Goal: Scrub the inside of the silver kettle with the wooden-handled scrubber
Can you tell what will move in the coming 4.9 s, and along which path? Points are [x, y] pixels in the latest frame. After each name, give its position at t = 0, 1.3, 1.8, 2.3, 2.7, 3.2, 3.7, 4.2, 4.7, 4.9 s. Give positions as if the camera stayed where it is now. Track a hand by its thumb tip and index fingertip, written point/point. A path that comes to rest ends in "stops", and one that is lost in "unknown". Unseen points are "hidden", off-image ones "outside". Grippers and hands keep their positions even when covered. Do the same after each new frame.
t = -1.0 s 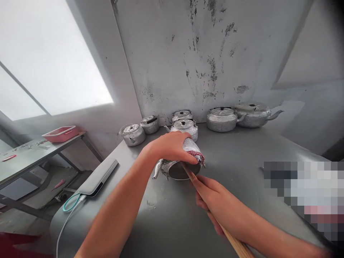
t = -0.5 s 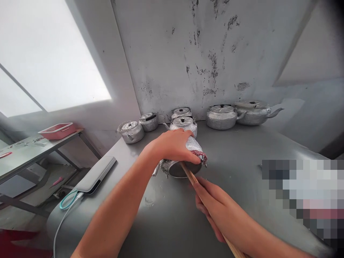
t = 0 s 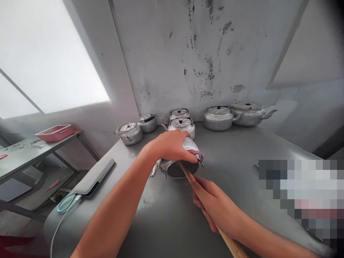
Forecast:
wooden-handled hammer-like tool: [205, 201] [210, 198] [202, 205] [206, 209] [208, 206] [207, 203] [210, 201] [206, 202] [206, 205] [206, 205]
left hand: [197, 160]/[192, 141] [194, 155]/[189, 138] [199, 167]/[194, 141] [216, 186]/[200, 144] [213, 171]/[198, 144] [211, 168]/[196, 144] [209, 165]/[195, 140] [207, 161]/[193, 141] [211, 167]/[196, 141] [212, 167]/[196, 142]
right hand: [191, 177]/[188, 191] [200, 179]/[199, 191] [195, 199]/[197, 216] [199, 205]/[204, 221] [204, 207]/[204, 216] [199, 189]/[198, 210] [200, 184]/[203, 204] [196, 185]/[203, 205] [198, 186]/[200, 209] [197, 188]/[200, 211]

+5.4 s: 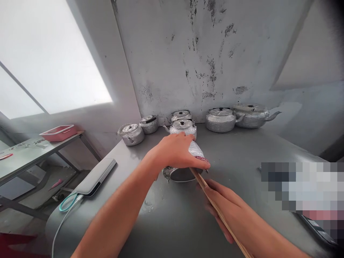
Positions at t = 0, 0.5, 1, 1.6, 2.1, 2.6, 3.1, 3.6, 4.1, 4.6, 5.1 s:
lidless silver kettle: [184, 161] [181, 162] [181, 162] [184, 159] [184, 159] [182, 158] [174, 153] [179, 164] [172, 165] [173, 177] [172, 176]
wooden-handled hammer-like tool: [214, 205] [207, 206] [208, 205] [209, 205] [207, 204] [206, 203] [227, 177] [221, 143] [216, 163] [216, 166] [215, 168]
left hand: [211, 167]/[197, 142] [208, 169]/[194, 146] [208, 167]/[195, 145] [208, 162]/[197, 140] [208, 161]/[197, 140] [204, 157]/[194, 138] [179, 132]/[183, 136] [176, 138]/[180, 144] [172, 140]/[175, 147] [175, 150]/[179, 149] [170, 156]/[175, 152]
right hand: [202, 182]/[208, 205] [198, 190]/[200, 212] [197, 186]/[198, 205] [199, 193]/[201, 207] [197, 187]/[196, 203] [194, 179]/[193, 195] [226, 195]/[226, 197] [202, 147]/[203, 144] [196, 158]/[197, 163] [194, 167]/[203, 166] [194, 166]/[195, 163]

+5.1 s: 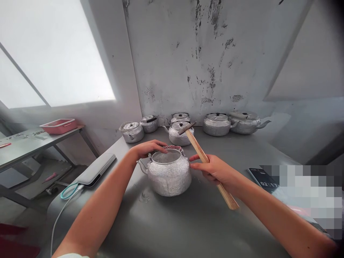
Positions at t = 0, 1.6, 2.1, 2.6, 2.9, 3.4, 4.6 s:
lidless silver kettle: [169, 172] [175, 160] [176, 160] [176, 160] [175, 160] [174, 161] [175, 163]
left hand: [168, 153]/[173, 150] [166, 150]/[170, 149] [169, 144]/[171, 147] [169, 141]/[170, 139] [169, 142]/[171, 141] [167, 141]/[168, 139] [167, 134]/[170, 134]
right hand: [189, 163]/[190, 161] [195, 150]/[206, 157] [195, 153]/[195, 154] [193, 158]/[194, 155] [192, 159]/[193, 156] [192, 162]/[193, 158] [195, 159]/[195, 159]

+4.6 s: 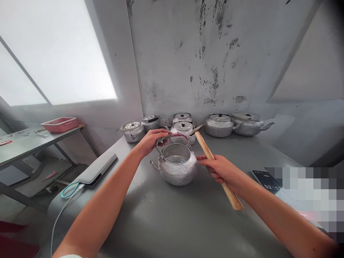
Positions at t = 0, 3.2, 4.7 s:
left hand: [169, 134]/[172, 134] [166, 143]/[175, 141] [169, 146]/[170, 147]

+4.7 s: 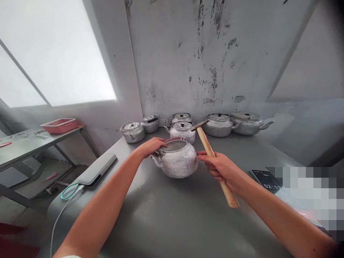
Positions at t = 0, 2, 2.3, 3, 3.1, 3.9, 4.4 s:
lidless silver kettle: [179, 159] [180, 159] [176, 163] [173, 167] [172, 166] [177, 168] [173, 170]
left hand: [168, 147]/[169, 147] [167, 147]/[170, 148] [166, 147]/[172, 144] [166, 147]/[174, 145] [166, 147]/[174, 145] [170, 149]/[175, 140] [173, 143]/[174, 136]
right hand: [198, 156]/[199, 156] [197, 153]/[201, 154] [198, 153]/[200, 154] [195, 157]/[195, 158] [195, 157]/[195, 158] [194, 159]/[194, 158] [193, 164]/[192, 162]

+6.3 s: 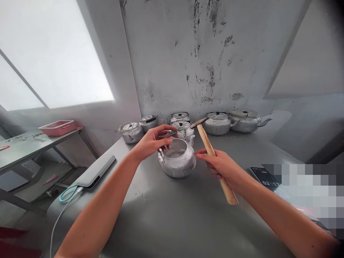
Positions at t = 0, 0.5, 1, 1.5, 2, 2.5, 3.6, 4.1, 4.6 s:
lidless silver kettle: [177, 158] [178, 159] [178, 159] [176, 165] [172, 166] [170, 167] [172, 159] [169, 157] [170, 157]
left hand: [174, 141]/[178, 131] [168, 140]/[170, 136] [169, 145]/[170, 141] [168, 147]/[172, 142] [168, 140]/[171, 139] [181, 147]/[167, 156] [176, 138]/[165, 148] [171, 136]/[166, 146] [173, 136]/[166, 146]

